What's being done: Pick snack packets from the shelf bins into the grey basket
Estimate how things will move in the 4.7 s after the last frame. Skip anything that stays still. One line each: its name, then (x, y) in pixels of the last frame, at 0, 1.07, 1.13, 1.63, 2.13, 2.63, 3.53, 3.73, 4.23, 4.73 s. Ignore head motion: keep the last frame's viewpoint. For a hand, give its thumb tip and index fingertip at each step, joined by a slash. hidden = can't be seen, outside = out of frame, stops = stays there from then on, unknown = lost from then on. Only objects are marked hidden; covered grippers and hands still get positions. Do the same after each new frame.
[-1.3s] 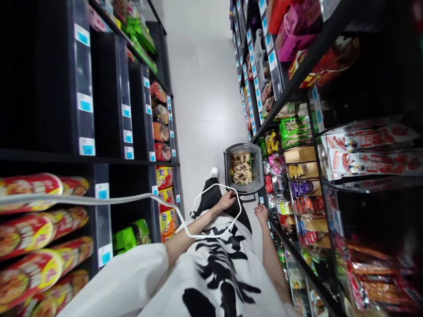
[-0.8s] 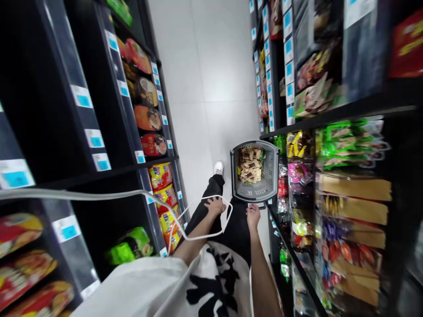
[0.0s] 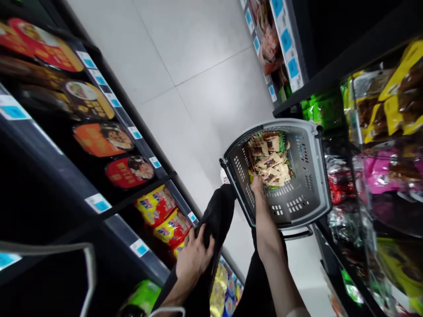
yellow snack packet: (252, 177) (260, 247) (263, 273) hidden hidden hidden hidden hidden hidden hidden
left hand: (209, 236)/(204, 225) (221, 259)/(214, 243) (223, 268)/(219, 250) unknown
right hand: (253, 182)/(251, 173) (270, 231)/(267, 220) (273, 253)/(270, 239) unknown

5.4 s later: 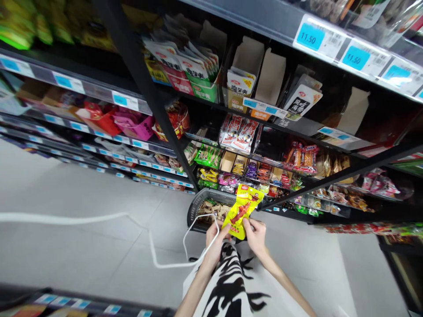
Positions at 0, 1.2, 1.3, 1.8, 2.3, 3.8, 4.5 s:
yellow snack packet: (243, 210) (230, 225) (232, 225) (236, 231) (245, 218) (238, 221) (239, 222)
left hand: (231, 224)/(227, 229) (228, 218)/(228, 215) (230, 218)/(230, 215) (234, 220)/(232, 218) (240, 225)/(236, 217) (234, 220)/(232, 215) (233, 221)/(231, 216)
right hand: (245, 218)/(247, 233) (234, 224)/(235, 228) (236, 220)/(235, 225) (241, 220)/(237, 223) (250, 211)/(246, 212) (244, 217)/(247, 211) (243, 220)/(246, 215)

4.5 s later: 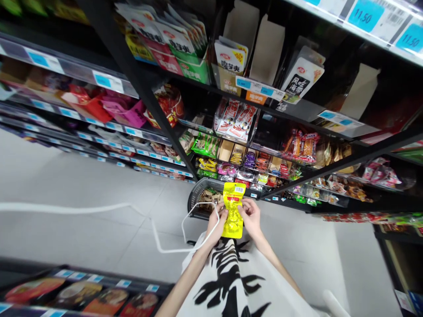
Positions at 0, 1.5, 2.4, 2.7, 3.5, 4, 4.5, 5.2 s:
yellow snack packet: (233, 210) (232, 209) (229, 206) (231, 209) (223, 213) (224, 214) (225, 212) (234, 201)
right hand: (238, 207)/(240, 203) (237, 203)/(242, 202) (228, 208)/(235, 197) (232, 207)/(236, 200) (226, 207)/(226, 205) (226, 207)/(226, 207) (227, 204)/(226, 206) (237, 197)/(243, 193)

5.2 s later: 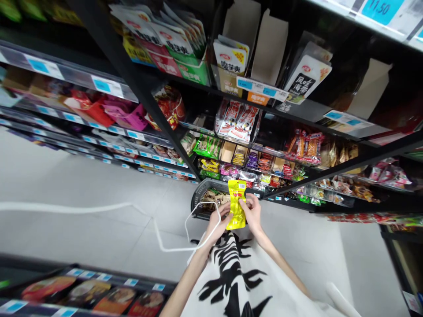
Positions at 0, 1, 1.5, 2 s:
yellow snack packet: (237, 204) (236, 203) (232, 207) (270, 207)
left hand: (233, 213)/(232, 203) (234, 222)/(229, 201) (235, 224)/(227, 209) (265, 223)/(267, 207)
right hand: (240, 201)/(245, 196) (240, 204)/(241, 210) (237, 208)/(241, 215) (273, 211)/(275, 215)

